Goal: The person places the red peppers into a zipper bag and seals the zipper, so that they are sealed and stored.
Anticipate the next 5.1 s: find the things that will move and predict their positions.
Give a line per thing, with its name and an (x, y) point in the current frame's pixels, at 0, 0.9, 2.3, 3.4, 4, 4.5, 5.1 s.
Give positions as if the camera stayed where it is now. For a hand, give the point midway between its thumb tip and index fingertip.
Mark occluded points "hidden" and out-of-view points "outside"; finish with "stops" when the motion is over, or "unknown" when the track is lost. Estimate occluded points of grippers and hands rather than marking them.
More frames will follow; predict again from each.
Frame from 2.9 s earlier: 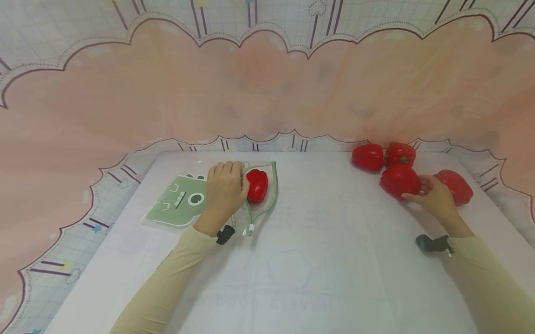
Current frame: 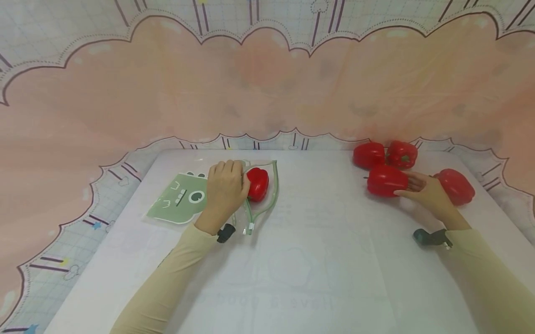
red bell pepper: (387, 181) (375, 177) (337, 174) (310, 174) (300, 177) (291, 178) (286, 181)
right hand: (393, 180) (380, 177) (342, 172) (313, 172) (303, 174) (293, 176) (288, 179)

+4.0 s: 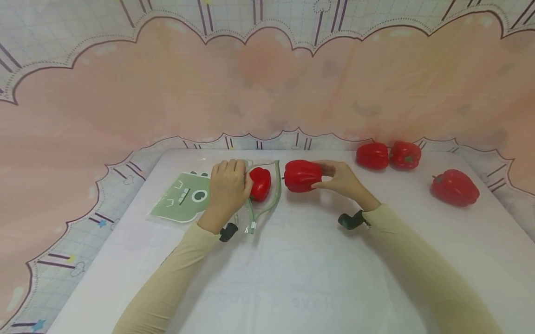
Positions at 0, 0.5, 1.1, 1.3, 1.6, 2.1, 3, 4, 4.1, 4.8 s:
red bell pepper: (303, 176) (294, 178) (289, 180) (287, 180) (283, 183) (277, 187) (268, 191) (264, 187) (264, 186) (260, 185)
right hand: (305, 174) (296, 175) (291, 178) (289, 178) (285, 180) (279, 184) (272, 188) (269, 181) (269, 180) (265, 177)

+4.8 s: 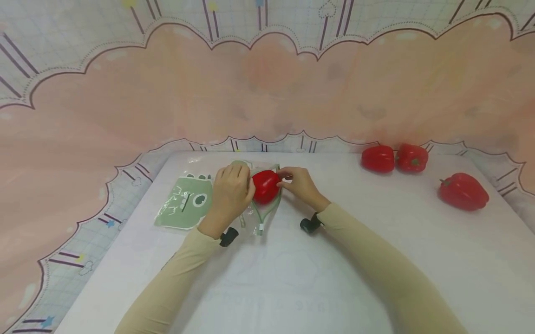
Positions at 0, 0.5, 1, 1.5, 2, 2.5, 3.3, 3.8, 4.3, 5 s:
red bell pepper: (265, 187) (262, 189) (261, 190) (260, 191) (258, 193) stops
left hand: (242, 177) (242, 177) (241, 178) (237, 179) (236, 180) (232, 180) (227, 191) stops
right hand: (270, 179) (267, 181) (277, 178) (290, 172) (309, 168) (335, 163) (378, 156) (399, 160) (420, 165) (444, 171)

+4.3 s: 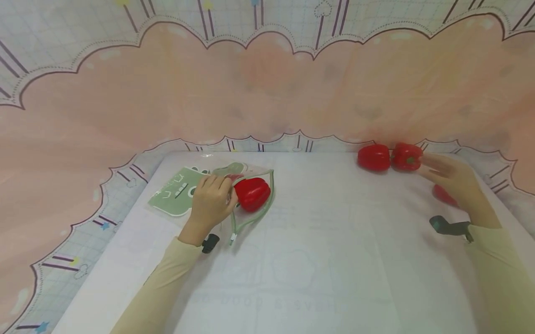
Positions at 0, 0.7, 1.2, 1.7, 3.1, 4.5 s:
right hand: (415, 164) (439, 170) (458, 169) (468, 178) (463, 192) (458, 187)

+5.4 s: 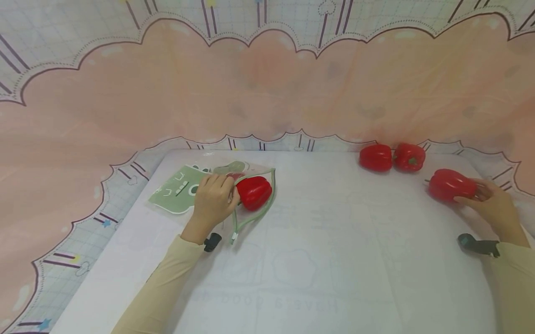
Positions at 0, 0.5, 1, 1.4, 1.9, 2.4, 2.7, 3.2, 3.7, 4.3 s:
red bell pepper: (452, 186) (451, 185) (443, 180) (436, 175) (417, 172) (399, 171) (384, 170) (358, 169) (336, 171) (312, 176)

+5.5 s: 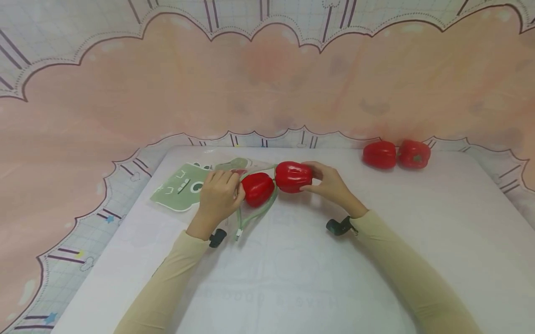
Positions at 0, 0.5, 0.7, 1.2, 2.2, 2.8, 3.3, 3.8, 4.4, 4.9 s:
red bell pepper: (257, 189) (256, 189) (255, 190) (253, 193) stops
red bell pepper: (293, 176) (291, 177) (289, 178) (286, 181) (280, 183) (283, 176) (282, 178) (276, 182) (273, 184) (280, 186)
right hand: (295, 176) (293, 176) (292, 177) (288, 179) (282, 181) (285, 174) (283, 177) (277, 180) (275, 182) (282, 183)

